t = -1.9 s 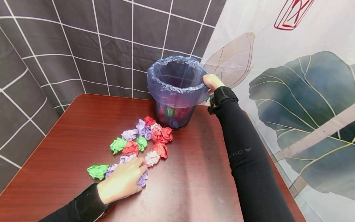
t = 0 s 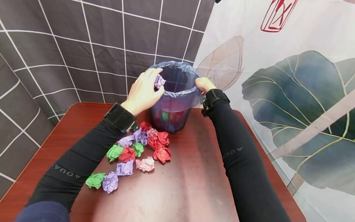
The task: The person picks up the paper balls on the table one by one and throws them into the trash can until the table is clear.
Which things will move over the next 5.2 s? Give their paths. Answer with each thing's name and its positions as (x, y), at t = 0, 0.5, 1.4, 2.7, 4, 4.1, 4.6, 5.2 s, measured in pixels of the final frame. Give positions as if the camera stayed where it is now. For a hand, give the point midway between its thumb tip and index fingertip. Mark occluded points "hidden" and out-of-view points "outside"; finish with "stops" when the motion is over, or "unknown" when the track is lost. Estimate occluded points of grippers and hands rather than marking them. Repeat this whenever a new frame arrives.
pink paper ball: (145, 165) (145, 165) (152, 163) (159, 117) hidden hidden hidden hidden
red paper ball: (162, 155) (162, 155) (162, 155) (162, 155) (162, 155) (162, 155) (162, 155) (169, 158)
left hand: (164, 77) (157, 90) (154, 163) (164, 119) (165, 97) (165, 107) (172, 150) (168, 158)

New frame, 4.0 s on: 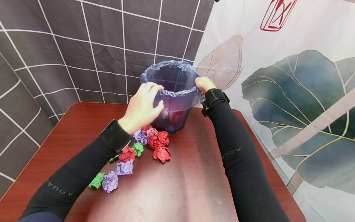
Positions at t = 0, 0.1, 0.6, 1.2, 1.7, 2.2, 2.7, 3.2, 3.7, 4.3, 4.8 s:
red paper ball: (162, 154) (162, 154) (162, 154) (167, 156) (171, 154) (178, 129) (164, 85) (167, 85) hidden hidden hidden
left hand: (164, 96) (165, 106) (171, 149) (167, 157) (172, 154) (179, 128) (168, 84) (167, 76) (158, 91) (133, 146) (110, 176)

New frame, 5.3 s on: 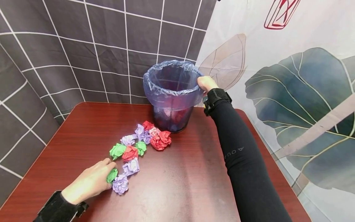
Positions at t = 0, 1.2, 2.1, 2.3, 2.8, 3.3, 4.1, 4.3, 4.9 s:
green paper ball: (112, 175) (135, 117) (160, 82) (167, 89) hidden hidden hidden hidden hidden
purple paper ball: (120, 184) (120, 184) (120, 184) (120, 184) (120, 184) (120, 184) (127, 179) (127, 176) (130, 143)
left hand: (114, 179) (142, 118) (164, 81) (163, 80) (153, 105) (137, 158) (130, 182) (131, 179) (138, 146)

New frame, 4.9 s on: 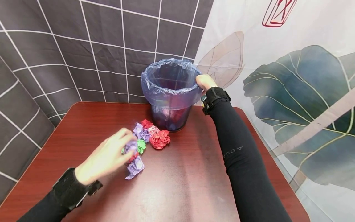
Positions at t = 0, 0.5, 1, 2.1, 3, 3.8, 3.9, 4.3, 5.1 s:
purple paper ball: (131, 147) (144, 90) (153, 76) hidden hidden hidden hidden hidden hidden
red paper ball: (134, 156) (134, 156) (134, 156) (134, 156) (133, 156) (139, 137) (141, 131) (156, 100) (176, 85)
left hand: (137, 146) (148, 88) (159, 76) (140, 141) (137, 157) (142, 136) (145, 130) (156, 101) (178, 77)

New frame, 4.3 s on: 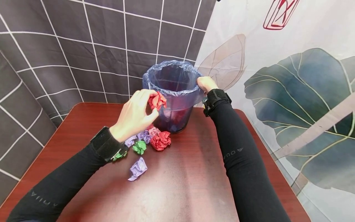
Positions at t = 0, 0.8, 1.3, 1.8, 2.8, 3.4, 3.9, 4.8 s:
red paper ball: (157, 101) (177, 86) hidden hidden hidden hidden hidden hidden
purple paper ball: (138, 168) (138, 168) (138, 168) (138, 168) (142, 170) (147, 165) (162, 127) (172, 83)
left hand: (158, 102) (179, 78) (168, 87) (155, 127) (143, 172) (149, 168) (165, 128) (178, 78)

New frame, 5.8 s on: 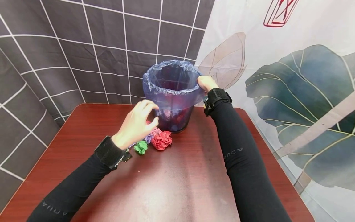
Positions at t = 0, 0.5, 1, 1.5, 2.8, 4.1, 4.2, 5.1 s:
small green paper ball: (141, 147) (141, 147) (144, 150) (146, 149) (177, 88) hidden hidden hidden
left hand: (159, 114) (149, 142) (146, 150) (150, 150) (178, 81) (163, 133) (164, 136) (163, 145)

